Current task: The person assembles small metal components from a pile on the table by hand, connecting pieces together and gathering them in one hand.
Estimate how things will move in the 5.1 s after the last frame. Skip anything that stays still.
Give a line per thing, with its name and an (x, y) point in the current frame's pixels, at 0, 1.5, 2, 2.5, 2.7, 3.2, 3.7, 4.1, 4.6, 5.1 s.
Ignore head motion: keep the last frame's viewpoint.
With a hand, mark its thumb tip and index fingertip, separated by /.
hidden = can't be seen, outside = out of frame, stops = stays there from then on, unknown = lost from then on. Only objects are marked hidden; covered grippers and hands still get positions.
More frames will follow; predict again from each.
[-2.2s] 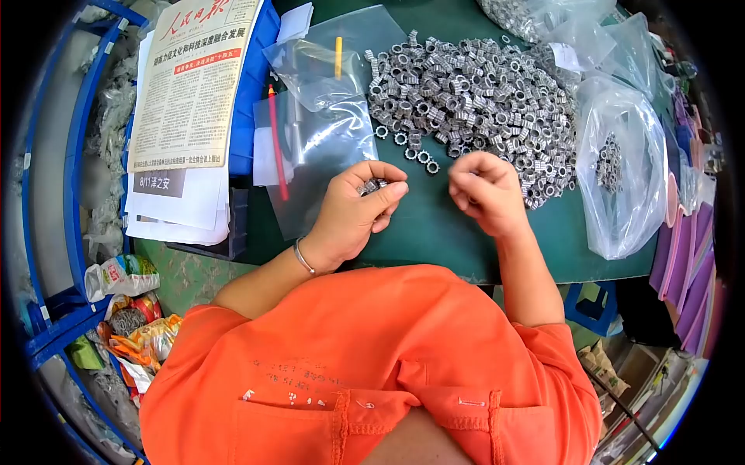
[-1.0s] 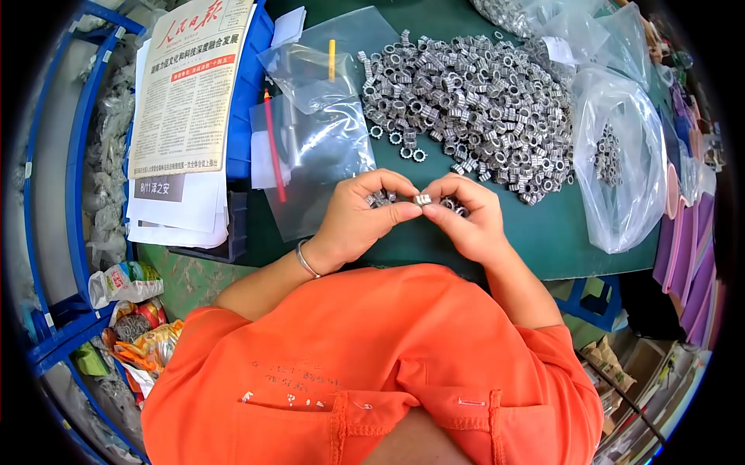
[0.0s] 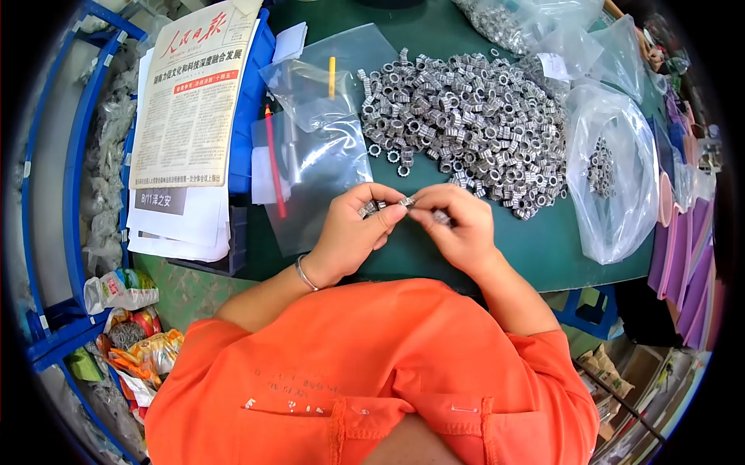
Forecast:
bunch of small metal rings: (372, 208) (356, 208) (368, 191) (369, 199) (364, 197) (359, 186) (366, 192) stops
bunch of small metal rings: (441, 216) hidden (445, 189) (451, 201) (465, 187) (452, 191) (439, 195) stops
ribbed metal ring: hidden (400, 175) (408, 186) (410, 192) (436, 184) hidden hidden hidden hidden hidden
left hand: (399, 208)/(399, 202) (367, 173)/(373, 180) (396, 189)/(394, 175) (400, 201)/(402, 191) (396, 196)/(396, 189) (387, 184)/(385, 176) (395, 187)/(395, 179) (394, 194)/(395, 175) (395, 195)/(394, 179) (395, 194)/(393, 181)
right hand: (416, 213)/(421, 202) (413, 175)/(413, 166) (417, 181)/(423, 176) (414, 202)/(429, 193) (443, 193)/(440, 174) (408, 188)/(416, 177) (410, 199)/(411, 178) (407, 196)/(413, 186) (409, 192)/(411, 178) (408, 194)/(408, 177)

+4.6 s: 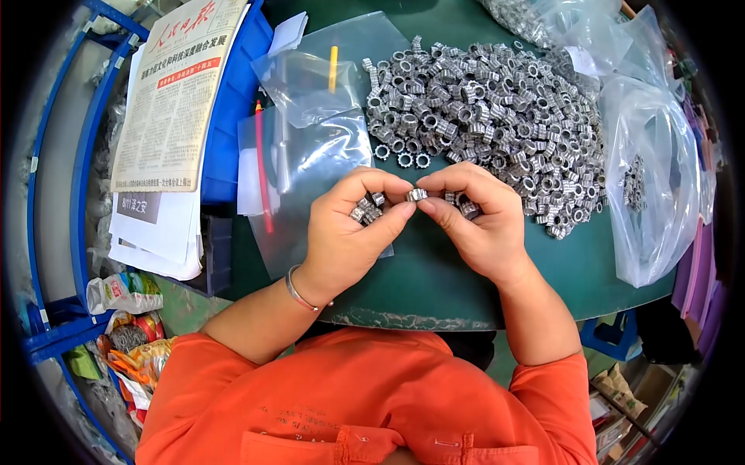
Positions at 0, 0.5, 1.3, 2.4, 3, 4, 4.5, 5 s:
bunch of small metal rings: (368, 208) (371, 208) (370, 207) (372, 213) (376, 216) (398, 175) (394, 177) (389, 178)
bunch of small metal rings: (463, 205) (460, 201) (460, 198) (458, 202) (460, 201) (491, 183) (491, 188) (487, 190)
ribbed metal ring: (417, 195) (416, 195) (416, 192) (417, 199) (418, 202) (449, 170) (449, 178) (438, 174)
left hand: (406, 206)/(405, 186) (407, 205)/(404, 188) (407, 204)/(404, 187) (412, 213)/(405, 199) (414, 218)/(405, 207) (432, 172)/(435, 169) (435, 178)/(436, 170) (432, 188)/(430, 162)
right hand: (426, 203)/(428, 185) (424, 206)/(424, 184) (425, 204)/(425, 185) (424, 205)/(420, 189) (426, 201)/(422, 185) (451, 183)/(449, 157) (449, 188)/(458, 172) (446, 188)/(449, 175)

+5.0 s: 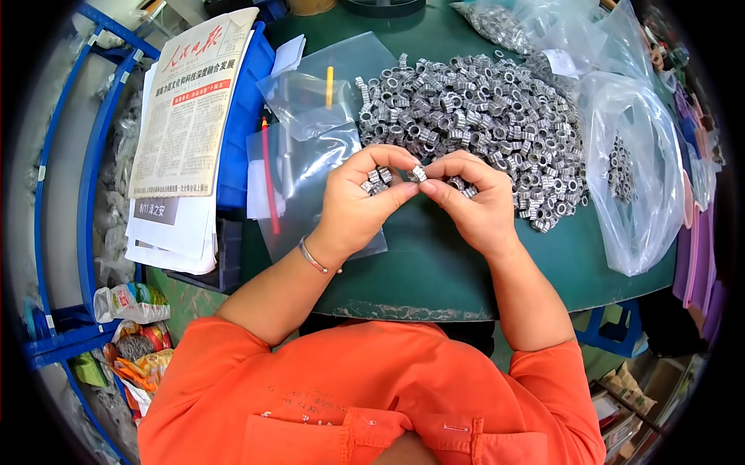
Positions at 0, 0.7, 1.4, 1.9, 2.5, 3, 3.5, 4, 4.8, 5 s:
bunch of small metal rings: (376, 180) (380, 184) (381, 177) (381, 175) (381, 173) (376, 175) (380, 179) (380, 181) (399, 191) (394, 191)
bunch of small metal rings: (462, 186) (460, 184) (458, 182) (468, 177) (479, 191) (474, 190) (463, 190) (467, 191) hidden hidden
ribbed metal ring: (417, 174) (443, 161) hidden hidden hidden hidden hidden hidden hidden hidden
ribbed metal ring: hidden (419, 171) (424, 174) (437, 173) (466, 157) (465, 164) hidden hidden hidden hidden
left hand: (413, 187)/(411, 165) (412, 187)/(409, 167) (410, 168)/(413, 168) (388, 177)/(386, 163) (407, 171)/(412, 166) (403, 173)/(409, 160) (413, 177)/(411, 167) (407, 175)/(414, 165) (363, 145)/(422, 148) (355, 143)/(416, 147)
right hand: (426, 186)/(428, 176) (456, 163)/(444, 160) (426, 186)/(428, 169) (444, 175)/(433, 165) (478, 157)/(452, 151) (478, 159)/(465, 142) (429, 183)/(431, 167) (432, 184)/(434, 169) (629, 139)/(629, 126) (424, 184)/(422, 163)

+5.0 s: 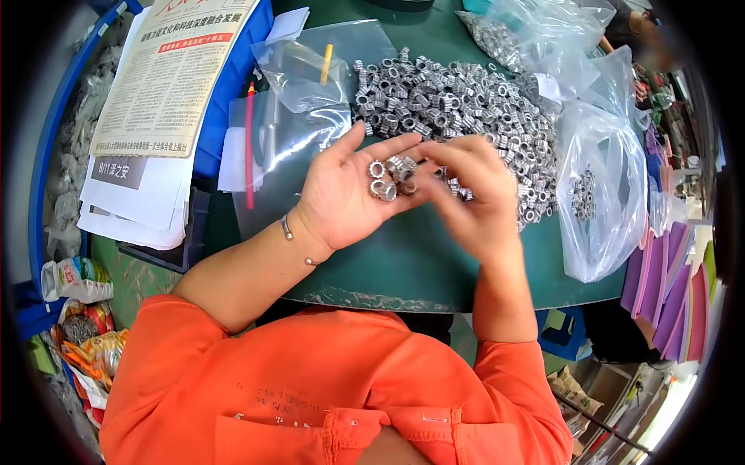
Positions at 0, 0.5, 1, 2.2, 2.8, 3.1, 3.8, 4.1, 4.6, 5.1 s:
ribbed metal ring: hidden (422, 176) (429, 169) (416, 166) (425, 165) (422, 167) (423, 167) (420, 168) (454, 162) hidden
left hand: (360, 124)/(420, 139) (392, 167)/(416, 141) (396, 148)/(400, 147) (411, 175)/(409, 160) (411, 173)/(408, 164) (414, 177)/(413, 162) (413, 174)/(416, 161) (411, 175)/(410, 167) (408, 162)/(407, 146) (401, 151)/(418, 163)
right hand: (428, 175)/(433, 154) (417, 184)/(425, 165) (424, 179)/(435, 160) (425, 175)/(426, 159) (430, 169)/(429, 152) (429, 171)/(428, 154) (428, 174)/(431, 160) (424, 173)/(418, 162) (459, 158)/(448, 146) (426, 176)/(420, 161)

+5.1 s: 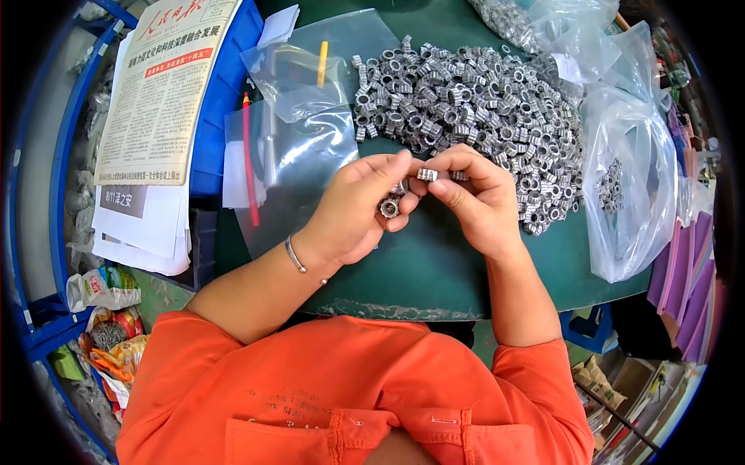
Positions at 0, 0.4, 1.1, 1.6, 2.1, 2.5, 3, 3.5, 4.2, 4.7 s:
bunch of small metal rings: (391, 202) (389, 189) (397, 189) (400, 195) (401, 181) (402, 177) (394, 173) (387, 178) (400, 177) (393, 171)
bunch of small metal rings: (459, 176) hidden hidden hidden hidden (451, 190) (463, 179) (459, 181) (488, 197) (460, 185)
left hand: (404, 158)/(425, 169) (399, 154)/(412, 153) (386, 152)/(417, 154) (403, 159)/(416, 157) (411, 180)/(423, 158) (409, 190)/(422, 144) (409, 180)/(421, 143) (421, 176)/(420, 166) (399, 183)/(421, 141) (404, 178)/(420, 145)
right hand: (435, 184)/(427, 167) (456, 172)/(444, 156) (420, 189)/(424, 176) (434, 183)/(438, 171) (457, 175)/(445, 162) (423, 190)/(429, 173) (436, 184)/(433, 173) (434, 185)/(432, 170) (505, 169)/(487, 147) (430, 187)/(431, 174)

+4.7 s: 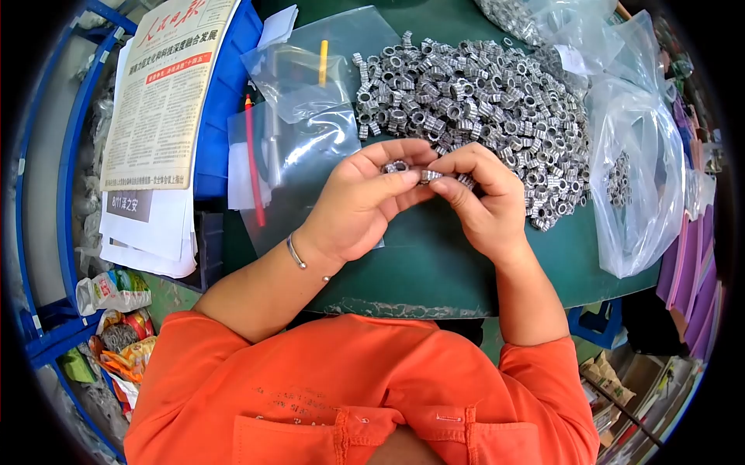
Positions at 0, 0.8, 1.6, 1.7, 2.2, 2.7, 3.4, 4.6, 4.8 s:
bunch of small metal rings: (464, 181) (485, 203) (466, 184) (464, 182) (467, 186) (466, 185) (480, 202) (467, 187) (470, 187)
ribbed metal ring: hidden hidden (432, 176) (430, 172) (430, 172) (429, 170) (451, 162) hidden hidden
left hand: (407, 175)/(422, 141) (412, 174)/(427, 155) (416, 165)/(425, 162) (412, 164)/(422, 160) (412, 163)/(419, 160) (411, 162)/(418, 163) (387, 144)/(397, 135) (414, 159)/(430, 168) (409, 156)/(433, 167)
right hand: (434, 184)/(434, 171) (479, 168)/(472, 168) (428, 184)/(435, 169) (429, 181)/(434, 166) (432, 179)/(435, 166) (432, 177)/(436, 163) (460, 165)/(449, 150) (435, 180)/(439, 164) (436, 178)/(441, 165)

